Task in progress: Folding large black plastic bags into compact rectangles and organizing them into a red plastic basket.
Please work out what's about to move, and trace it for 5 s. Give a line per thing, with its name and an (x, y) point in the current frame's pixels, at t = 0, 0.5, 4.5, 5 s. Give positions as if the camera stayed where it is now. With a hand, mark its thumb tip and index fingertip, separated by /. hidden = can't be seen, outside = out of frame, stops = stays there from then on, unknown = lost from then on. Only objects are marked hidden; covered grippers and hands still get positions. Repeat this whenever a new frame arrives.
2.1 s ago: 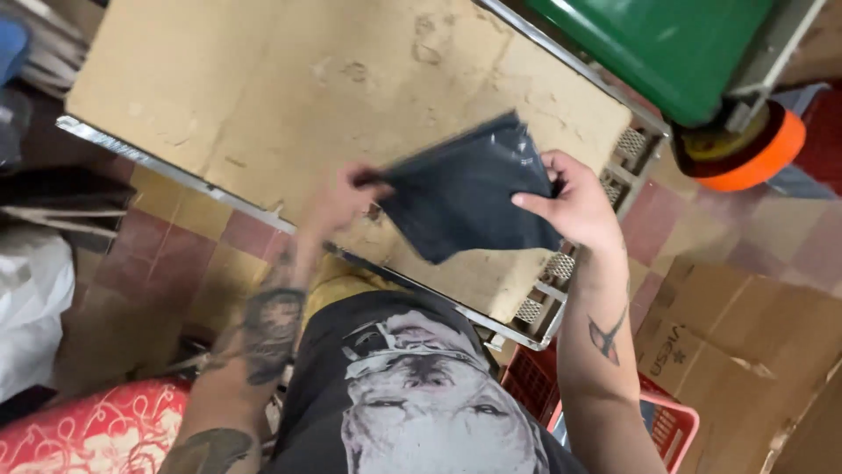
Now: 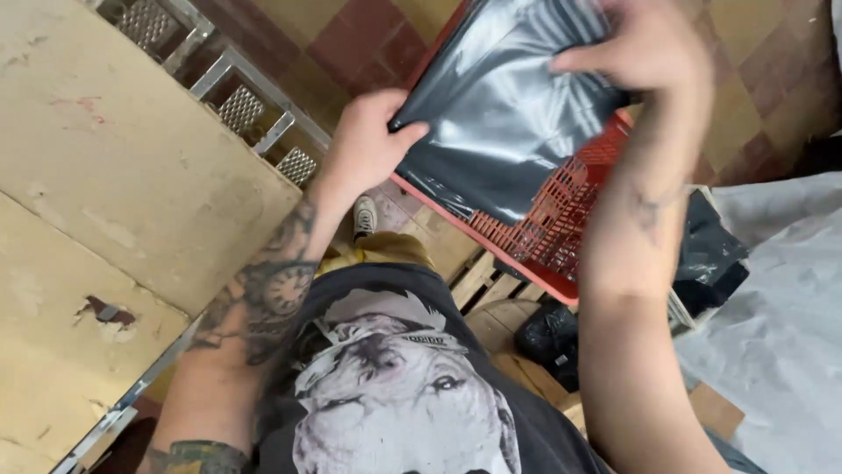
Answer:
black plastic bag: (500, 112) (453, 117) hidden hidden
left hand: (427, 126)/(429, 112) (437, 179)/(409, 141) outside outside
right hand: (553, 65)/(562, 6) (473, 70)/(499, 27) (153, 183)/(167, 162) outside/(18, 136)

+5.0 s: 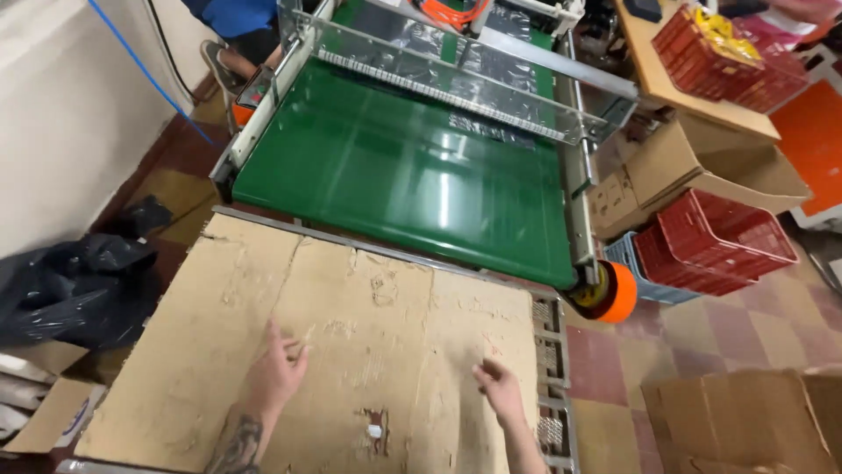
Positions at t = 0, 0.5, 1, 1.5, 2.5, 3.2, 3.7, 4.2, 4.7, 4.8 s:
black plastic bag: (497, 90) (497, 90) (466, 175) outside (538, 467) (451, 355) (454, 365) (478, 383) (488, 389) (494, 395)
black plastic bag: (395, 46) (395, 46) (344, 178) (344, 279) stops
left hand: (305, 350)/(272, 316) (322, 229)/(333, 232) (332, 270)/(332, 295) (472, 463)/(483, 436) (422, 437)/(424, 412) (416, 342)/(405, 334) (392, 367)/(393, 371) (408, 402)/(398, 405) (507, 424)/(496, 405) (495, 418)/(474, 386)
right hand: (473, 368)/(484, 357) (490, 265)/(466, 268) (499, 291)/(498, 294) outside (566, 460)/outside (503, 361)/(510, 361) (525, 425)/(503, 403) (420, 360)/(448, 341) (510, 365)/(503, 357) (470, 376)/(460, 356)

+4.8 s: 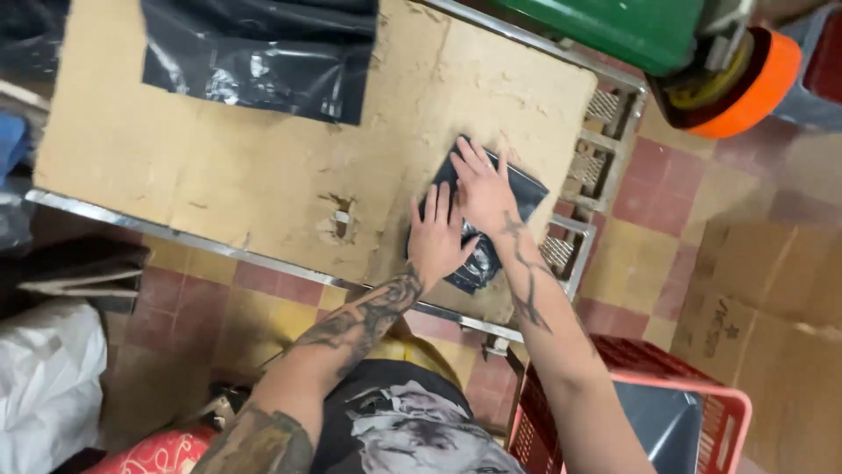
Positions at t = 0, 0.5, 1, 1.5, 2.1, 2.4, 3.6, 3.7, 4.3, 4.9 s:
black plastic bag: (257, 55) (257, 55) (257, 55) outside (181, 104) (175, 139) (221, 90) (218, 89) (173, 42) (216, 99)
left hand: (476, 237)/(457, 197) (364, 264)/(362, 247) (104, 19)/(110, 39) (171, 39)/(171, 35) (135, 229)/(145, 215) (129, 268)/(110, 223) (177, 35)/(169, 40) (174, 43)/(165, 46) (139, 15)/outside (249, 101)/(248, 60)
right hand: (459, 184)/(452, 156) (441, 183)/(448, 144) (368, 80)/(385, 85) (331, 73)/(352, 67) (295, 227)/(326, 228) (320, 253)/(347, 236) (359, 59)/(365, 84) (330, 63)/(368, 77) (326, 54)/(351, 38) (257, 112)/(255, 74)

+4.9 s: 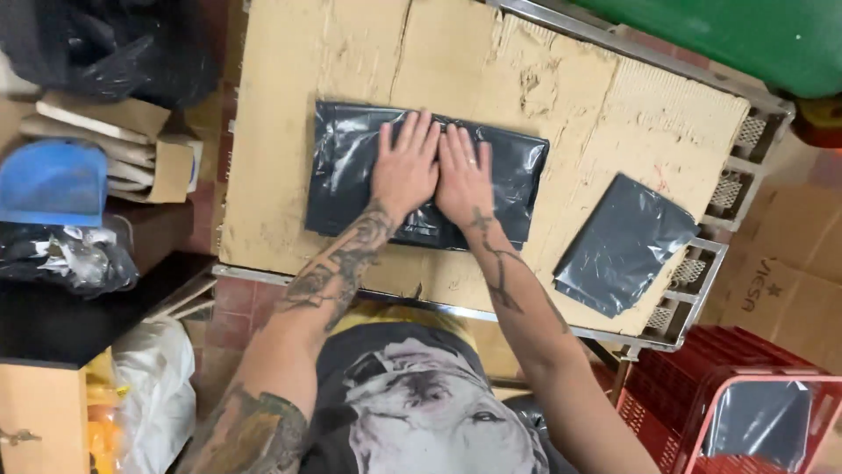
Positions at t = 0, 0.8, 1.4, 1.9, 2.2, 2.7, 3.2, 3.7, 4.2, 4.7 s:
black plastic bag: (625, 244) (625, 244) (625, 244) (625, 244) (619, 252) (641, 266) (503, 232) (488, 229) (556, 253) outside
black plastic bag: (425, 175) (447, 191) (429, 195) (646, 249) (630, 249) (660, 272) (511, 238) (486, 230) (572, 261) outside
left hand: (438, 165)/(439, 125) (442, 252)/(432, 259) (419, 244)/(392, 210) (553, 286)/(542, 284) (574, 281)/(561, 277) (559, 277)/(554, 266) (462, 221)/(465, 202) (474, 238)/(455, 198) (499, 234)/(503, 211) outside
right hand: (440, 172)/(441, 136) (461, 171)/(473, 150) (459, 162)/(458, 118) (694, 239)/(705, 210) (652, 220)/(663, 202) (712, 265)/(730, 245) (531, 218)/(514, 206) (500, 221)/(514, 172) (607, 275)/(631, 265) outside

